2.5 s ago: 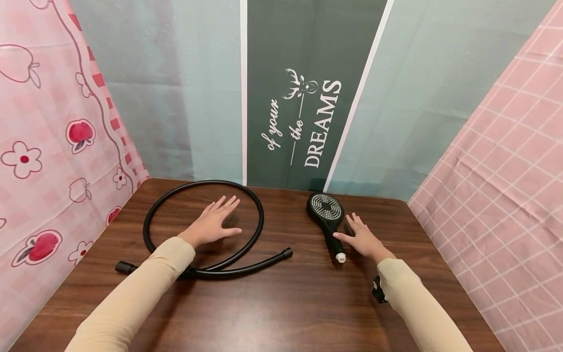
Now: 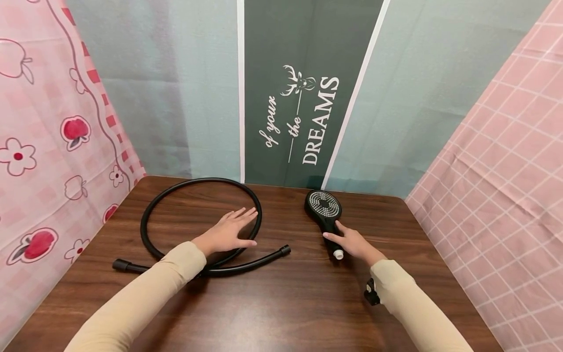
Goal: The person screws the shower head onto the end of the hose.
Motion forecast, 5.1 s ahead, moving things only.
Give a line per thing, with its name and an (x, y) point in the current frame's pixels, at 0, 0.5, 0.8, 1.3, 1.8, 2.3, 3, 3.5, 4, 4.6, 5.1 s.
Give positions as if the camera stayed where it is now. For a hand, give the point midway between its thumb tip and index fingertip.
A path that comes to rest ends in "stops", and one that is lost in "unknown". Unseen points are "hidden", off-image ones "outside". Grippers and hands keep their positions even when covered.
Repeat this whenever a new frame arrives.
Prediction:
left hand: (261, 229) (265, 235) (271, 242) (274, 244) (279, 250) (281, 256) (281, 260) (284, 257) (287, 255) (289, 257) (292, 250)

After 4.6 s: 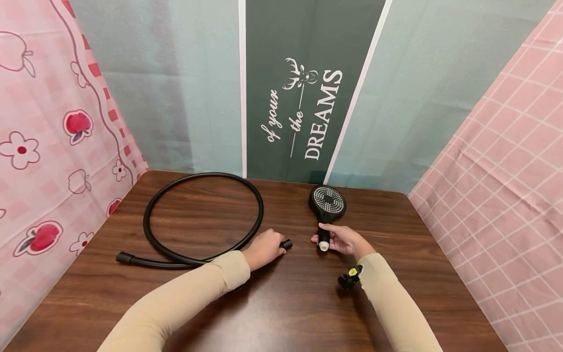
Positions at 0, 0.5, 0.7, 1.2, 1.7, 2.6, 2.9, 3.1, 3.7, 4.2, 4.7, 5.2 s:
black handheld shower head: (326, 215) (326, 215) (326, 215) (325, 214) (325, 214) (326, 215) (333, 203) (338, 193) (344, 178) (343, 173) stops
left hand: (290, 251) (294, 245) (293, 241) (293, 231) (293, 223) (293, 212) (292, 210) stops
right hand: (326, 229) (323, 230) (324, 230) (321, 230) (320, 229) (320, 226) (325, 217) (328, 209) (329, 197) (327, 196) stops

